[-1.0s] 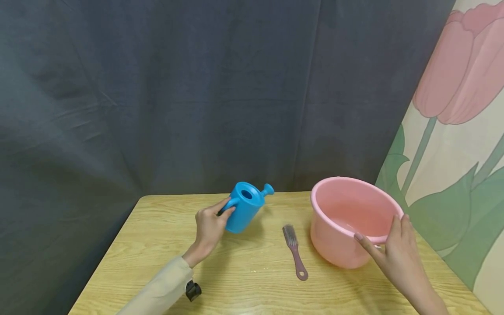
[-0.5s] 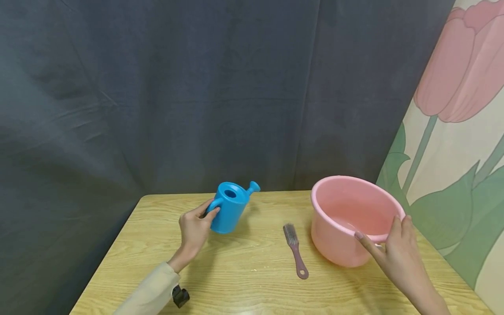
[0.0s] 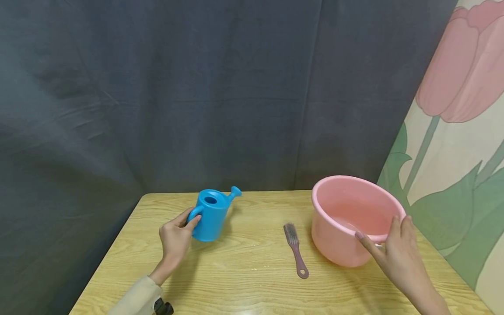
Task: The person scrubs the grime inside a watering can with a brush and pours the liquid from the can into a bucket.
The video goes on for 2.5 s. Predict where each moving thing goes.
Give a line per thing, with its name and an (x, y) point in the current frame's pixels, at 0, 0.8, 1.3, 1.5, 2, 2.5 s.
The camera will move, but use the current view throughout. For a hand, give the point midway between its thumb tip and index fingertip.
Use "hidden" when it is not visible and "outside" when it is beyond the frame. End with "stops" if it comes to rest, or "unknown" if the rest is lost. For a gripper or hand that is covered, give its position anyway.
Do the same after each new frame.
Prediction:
blue plastic watering can: (210, 216) (194, 223) (190, 226) (191, 227) (188, 230) (184, 233)
left hand: (202, 212) (185, 220) (183, 223) (186, 225) (181, 229) (177, 235)

